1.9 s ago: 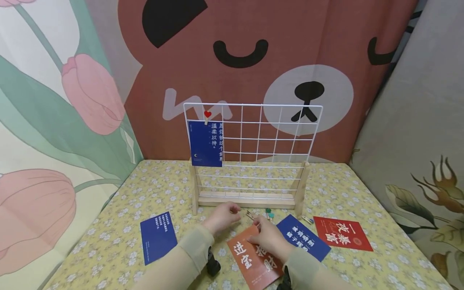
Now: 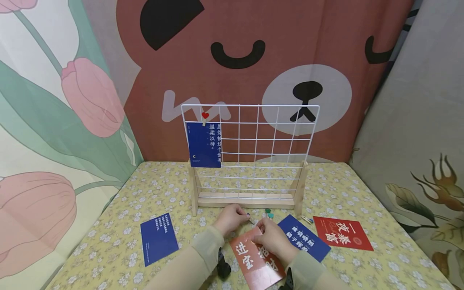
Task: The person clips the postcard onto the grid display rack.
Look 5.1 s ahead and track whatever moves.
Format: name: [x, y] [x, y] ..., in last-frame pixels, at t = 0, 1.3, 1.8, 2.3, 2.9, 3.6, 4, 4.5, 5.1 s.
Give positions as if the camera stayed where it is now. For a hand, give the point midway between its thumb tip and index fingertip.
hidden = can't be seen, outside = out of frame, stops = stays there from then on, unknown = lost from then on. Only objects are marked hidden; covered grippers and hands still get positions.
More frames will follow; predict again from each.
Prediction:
orange postcard with white characters: [257, 259] [259, 258] [262, 258] [260, 253] [255, 228] [252, 192] [250, 180] [248, 170] [245, 158]
wooden clip with blue heart: [249, 219] [238, 221] [237, 221] [231, 216] [222, 200] [226, 176] [222, 164] [226, 150] [232, 136]
left hand: [249, 218] [242, 221] [239, 222] [234, 216] [225, 199] [229, 176] [225, 162] [226, 149] [232, 134]
right hand: [256, 235] [258, 229] [262, 227] [261, 220] [264, 200] [266, 170] [266, 158] [264, 149] [261, 138]

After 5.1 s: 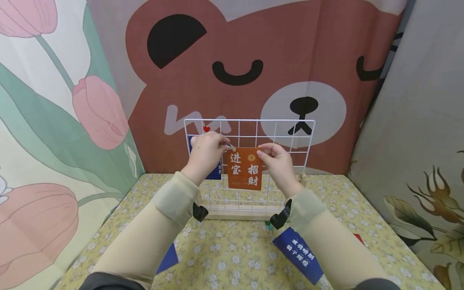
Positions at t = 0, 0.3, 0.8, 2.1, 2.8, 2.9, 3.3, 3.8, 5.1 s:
orange postcard with white characters: [245, 168] [244, 162] [243, 159] [241, 157] stops
wooden clip with blue heart: [232, 147] [234, 141] [233, 137] [235, 132] stops
left hand: [232, 145] [235, 139] [235, 135] [235, 132] [238, 130] [237, 130] [234, 134] [227, 152] [246, 208]
right hand: [260, 149] [259, 143] [257, 140] [256, 137] [257, 138] [258, 138] [262, 142] [264, 159] [273, 211]

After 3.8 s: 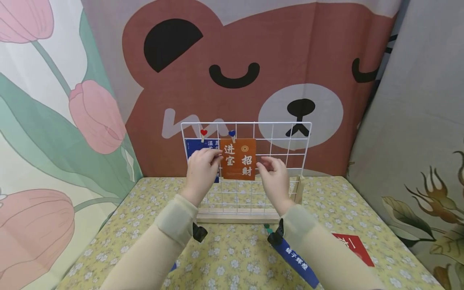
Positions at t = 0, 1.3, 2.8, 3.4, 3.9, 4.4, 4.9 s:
red postcard with white characters: [353, 248] [353, 248] [339, 246] [340, 247] [336, 248] stops
left hand: [224, 155] [244, 211] [271, 230] [273, 233] stops
right hand: [261, 161] [272, 213] [358, 252] [359, 254] [356, 250] [355, 250] [358, 245]

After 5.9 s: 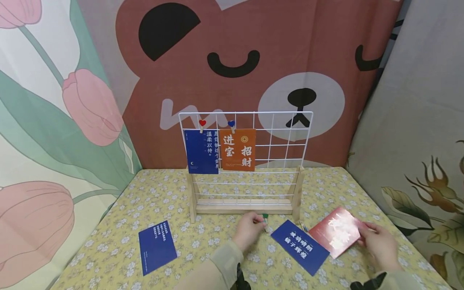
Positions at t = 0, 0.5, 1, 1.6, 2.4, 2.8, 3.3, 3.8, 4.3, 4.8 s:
red postcard with white characters: [336, 232] [339, 225] [337, 224] [341, 216] [319, 189] [300, 176] [288, 168] [280, 160] [279, 155] [277, 153]
wooden clip with teal heart: [265, 224] [265, 225] [263, 226] [262, 221] [252, 199] [245, 181] [252, 162] [256, 146] [261, 133] [263, 128]
left hand: [267, 225] [267, 227] [264, 228] [264, 223] [254, 198] [248, 181] [254, 162] [257, 145] [263, 131] [267, 126]
right hand: [367, 227] [368, 216] [365, 213] [369, 207] [347, 176] [325, 162] [309, 149] [299, 142] [295, 136] [294, 134]

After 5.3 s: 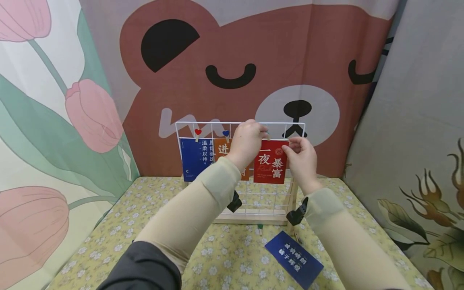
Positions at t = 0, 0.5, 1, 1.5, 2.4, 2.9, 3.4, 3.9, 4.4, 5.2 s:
left hand: [270, 133] [273, 133] [272, 135] [272, 134] [252, 168] [240, 189] [236, 208] [243, 225] [255, 231] [264, 229]
right hand: [289, 142] [289, 142] [289, 142] [288, 143] [289, 165] [288, 189] [296, 213] [307, 237] [312, 259] [311, 261]

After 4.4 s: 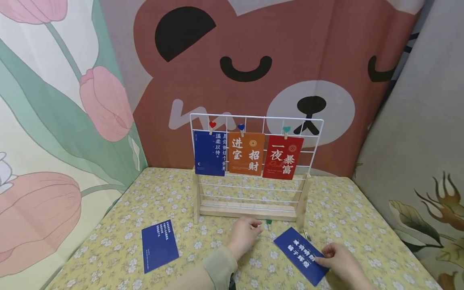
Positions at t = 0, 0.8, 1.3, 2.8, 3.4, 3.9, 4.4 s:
blue postcard with two rows of large characters: [302, 255] [302, 255] [301, 258] [300, 255] [298, 257] [296, 252] [282, 238]
wooden clip with dark green heart: [269, 222] [270, 222] [268, 227] [260, 233] [259, 233] [251, 231] [233, 222]
left hand: [264, 227] [273, 225] [272, 228] [263, 234] [262, 233] [254, 229] [236, 221]
right hand: [321, 257] [320, 259] [320, 260] [321, 256] [323, 253] [322, 248] [307, 233]

